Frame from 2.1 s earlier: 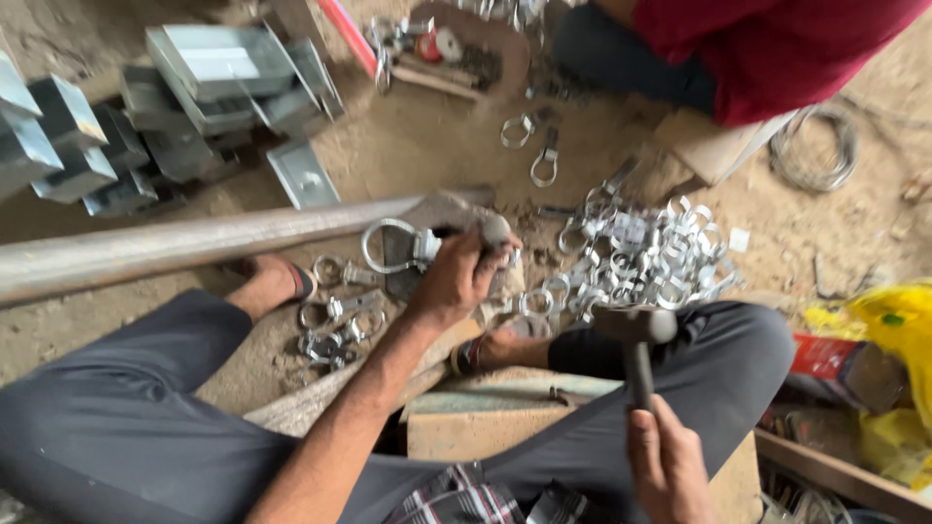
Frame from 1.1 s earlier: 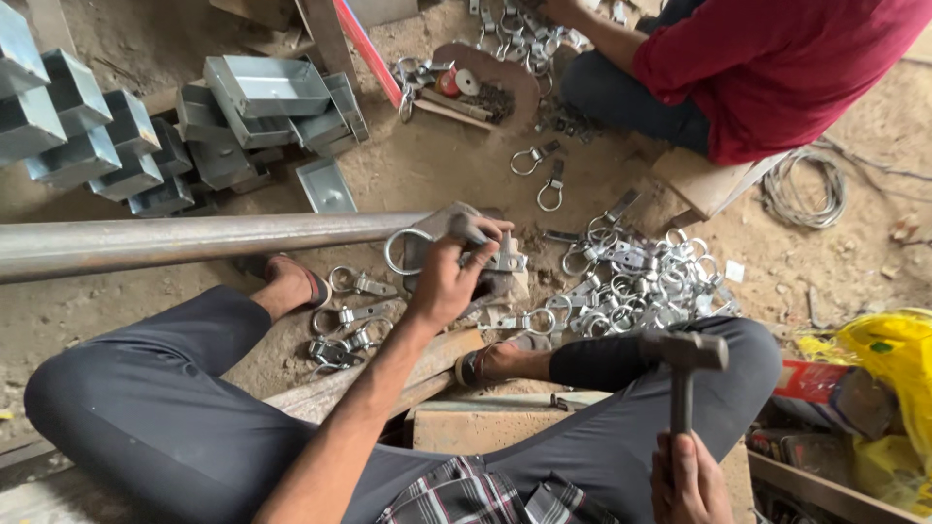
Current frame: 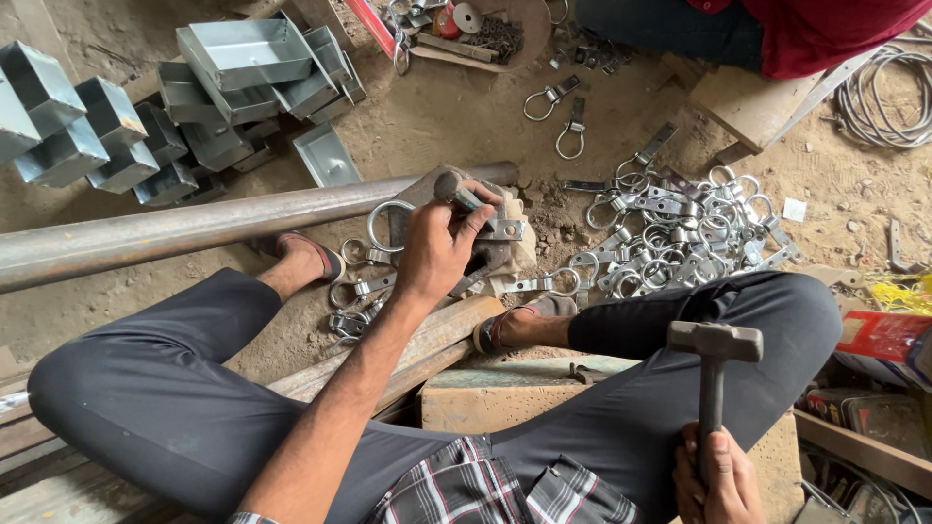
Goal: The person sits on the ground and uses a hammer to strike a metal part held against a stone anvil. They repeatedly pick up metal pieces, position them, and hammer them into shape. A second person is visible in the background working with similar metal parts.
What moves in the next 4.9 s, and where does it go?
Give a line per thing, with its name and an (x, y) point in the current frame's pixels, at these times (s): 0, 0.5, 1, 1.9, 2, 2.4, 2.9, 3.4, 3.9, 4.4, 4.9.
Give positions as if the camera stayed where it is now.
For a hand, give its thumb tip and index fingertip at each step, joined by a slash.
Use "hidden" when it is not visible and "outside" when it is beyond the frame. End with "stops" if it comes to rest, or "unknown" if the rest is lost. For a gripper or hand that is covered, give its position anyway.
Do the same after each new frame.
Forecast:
small sledge hammer: (712, 378) (714, 376) (686, 370) (677, 291) (716, 335) (733, 381) (732, 377) (730, 381) (722, 378) (716, 378) (595, 278)
steel chisel with blue paint: (460, 195) (464, 196) (479, 201) (486, 197) (455, 199) (440, 192) (433, 198) (450, 208) (456, 205) (484, 205) (500, 214)
left hand: (491, 207)/(492, 202) (492, 210)/(493, 204) (502, 215)/(502, 211) (502, 210)/(501, 207) (481, 207)/(487, 202) (463, 197)/(462, 195) (456, 199)/(460, 191) (478, 210)/(482, 206) (484, 210)/(482, 204) (504, 214)/(499, 200) (510, 223)/(510, 212)
right hand: (721, 430)/(687, 447) (724, 426)/(689, 447) (687, 422)/(662, 434) (689, 368)/(671, 386) (714, 400)/(684, 413) (741, 439)/(706, 456) (745, 437)/(708, 448) (739, 437)/(706, 454) (734, 435)/(699, 453) (726, 432)/(691, 447) (588, 324)/(585, 331)

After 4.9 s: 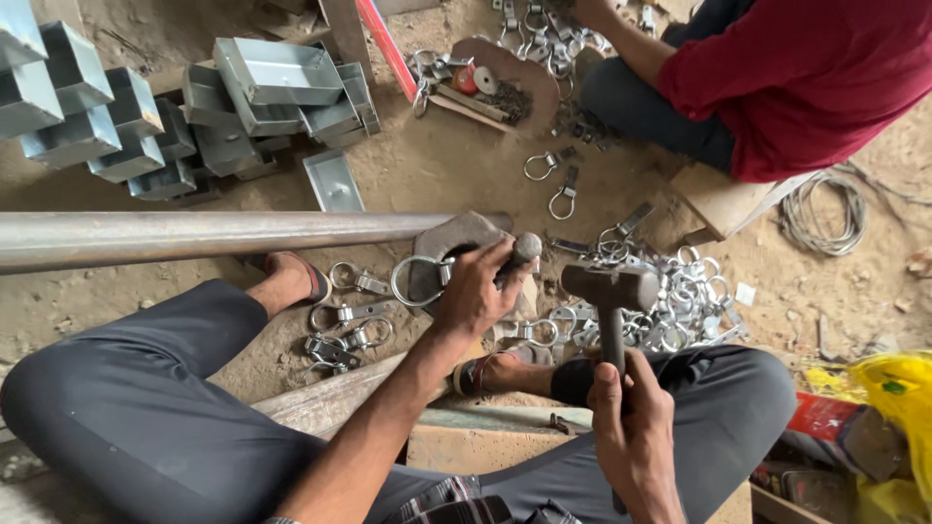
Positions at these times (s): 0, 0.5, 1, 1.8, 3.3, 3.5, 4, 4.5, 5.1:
small sledge hammer: (610, 323) (732, 252) (757, 244) (670, 410) (656, 349) (846, 482) (659, 398) (664, 420) (651, 406)
steel chisel with blue paint: (520, 255) (527, 250) (520, 256) (463, 248) (511, 254) (522, 254) (491, 227) (485, 231) (502, 228)
left hand: (531, 264)/(526, 254) (530, 256)/(530, 244) (524, 263)/(525, 255) (486, 250)/(490, 243) (521, 262)/(517, 254) (521, 266)/(518, 255) (510, 240)/(507, 240) (507, 239)/(509, 237) (518, 244)/(510, 236)
right hand: (604, 363)/(594, 370) (669, 329)/(662, 351) (721, 333)/(692, 326) (658, 450)/(640, 455) (645, 396)/(636, 403) (587, 349)/(588, 357) (655, 446)/(633, 449) (666, 455)/(640, 472) (643, 440)/(629, 461)

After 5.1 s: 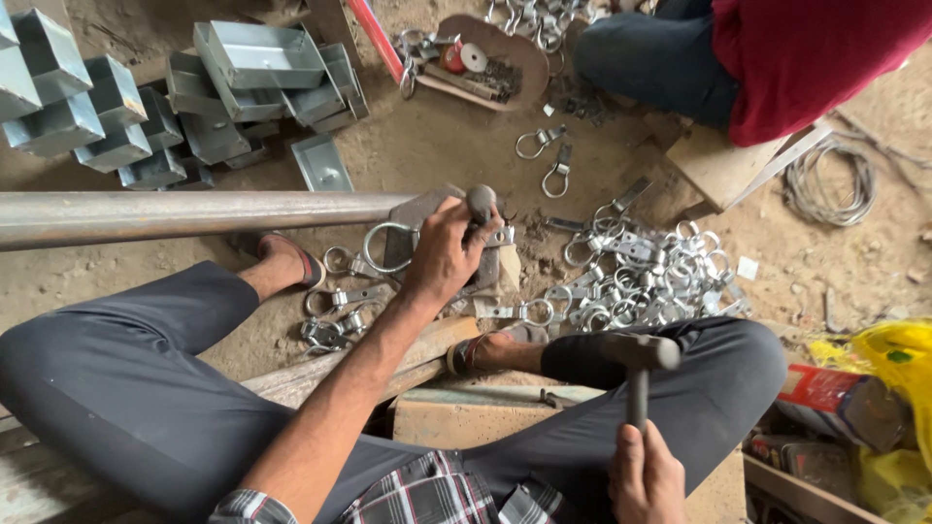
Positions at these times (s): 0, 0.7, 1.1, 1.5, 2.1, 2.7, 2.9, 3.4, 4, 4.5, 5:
small sledge hammer: (638, 386) (544, 249) (627, 393) (621, 384) (615, 377) (543, 289) (567, 321) (648, 398) (663, 391) (665, 386) (666, 383)
steel chisel with blue paint: (481, 207) (476, 219) (449, 241) (461, 245) (476, 248) (477, 253) (477, 258) (344, 231) (380, 302) (322, 223) (347, 211)
left hand: (496, 222)/(491, 216) (492, 228)/(489, 211) (468, 244)/(474, 232) (480, 245)/(484, 237) (493, 247)/(498, 238) (485, 252)/(490, 236) (483, 256)/(486, 242) (388, 263)/(363, 230) (368, 275)/(380, 282) (348, 244)/(331, 253) (367, 227)/(354, 233)
right hand: (630, 420)/(616, 442) (543, 300)/(535, 323) (624, 426)/(606, 428) (621, 420)/(604, 443) (608, 407)/(602, 429) (545, 359)/(564, 338) (563, 363)/(568, 368) (644, 433)/(637, 443) (665, 433)/(643, 435) (671, 428)/(652, 425) (667, 422)/(645, 431)

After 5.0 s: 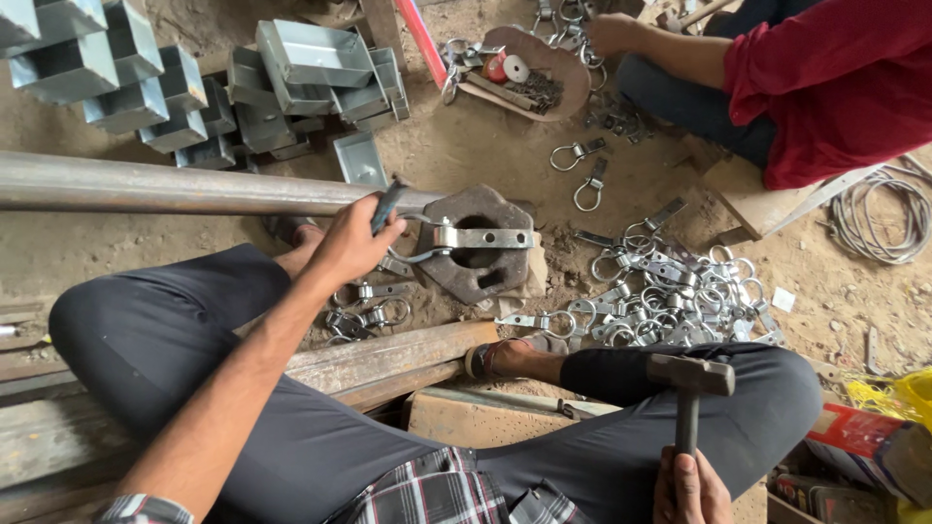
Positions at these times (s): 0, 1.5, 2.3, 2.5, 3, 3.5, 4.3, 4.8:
small sledge hammer: (687, 409) (694, 414) (697, 411) (695, 412) (692, 410) (684, 411) (677, 407) (910, 435)
steel chisel with blue paint: (386, 207) (491, 235) (505, 220) (507, 217) (519, 211) (529, 221) (535, 223) (531, 229)
left hand: (403, 224)/(389, 228) (486, 234)/(473, 230) (526, 239)/(528, 231) (525, 240)/(528, 232) (533, 234)/(533, 226) (539, 242)/(536, 218) (542, 242)/(540, 215) (534, 241)/(532, 228)
right hand: (686, 449)/(662, 456) (693, 444)/(663, 464) (695, 443)/(666, 465) (694, 442)/(665, 464) (692, 446)/(662, 466) (683, 444)/(657, 467) (670, 444)/(654, 466) (616, 322)/(609, 329)

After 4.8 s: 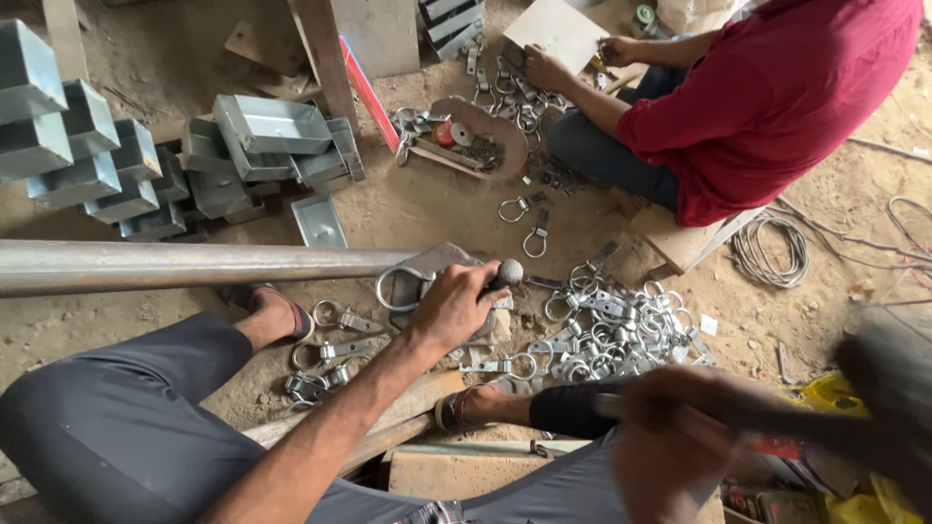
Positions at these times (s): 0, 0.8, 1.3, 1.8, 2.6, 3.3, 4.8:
small sledge hammer: (830, 425) (680, 447) (673, 437) stops
steel chisel with blue paint: (504, 277) (469, 272) (475, 269) stops
left hand: (507, 287)/(504, 275) (487, 283)/(488, 277) (491, 281)/(491, 277) (493, 280)/(492, 275) stops
right hand: (588, 355)/(583, 362) (679, 486)/(647, 492) (675, 471)/(643, 484) stops

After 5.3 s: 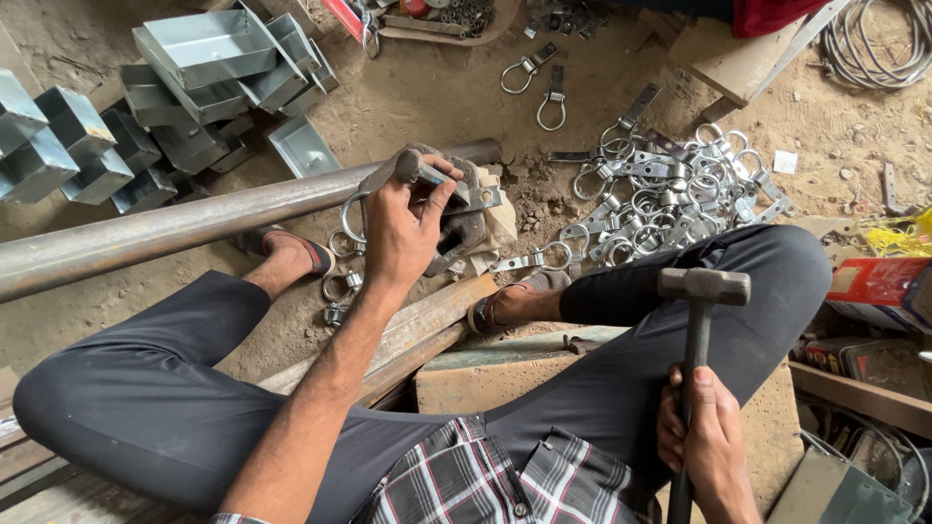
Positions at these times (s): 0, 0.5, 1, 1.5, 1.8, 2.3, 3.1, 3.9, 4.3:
small sledge hammer: (698, 332) (698, 327) (706, 322) (706, 331) (706, 331) (700, 326) (693, 315) stops
left hand: (453, 180)/(451, 174) (453, 177)/(453, 171) (438, 166)/(445, 162) (442, 168)/(448, 164) (437, 169)/(442, 161) (441, 173)/(444, 167) (446, 178)/(446, 169) (465, 176)/(463, 171) (450, 172)/(449, 162)
right hand: (703, 365)/(667, 384) (702, 362)/(667, 379) (712, 359)/(678, 375) (719, 366)/(683, 386) (719, 368)/(685, 389) (713, 361)/(680, 385) (705, 352)/(674, 378) (701, 348)/(670, 373) (697, 342)/(665, 367)

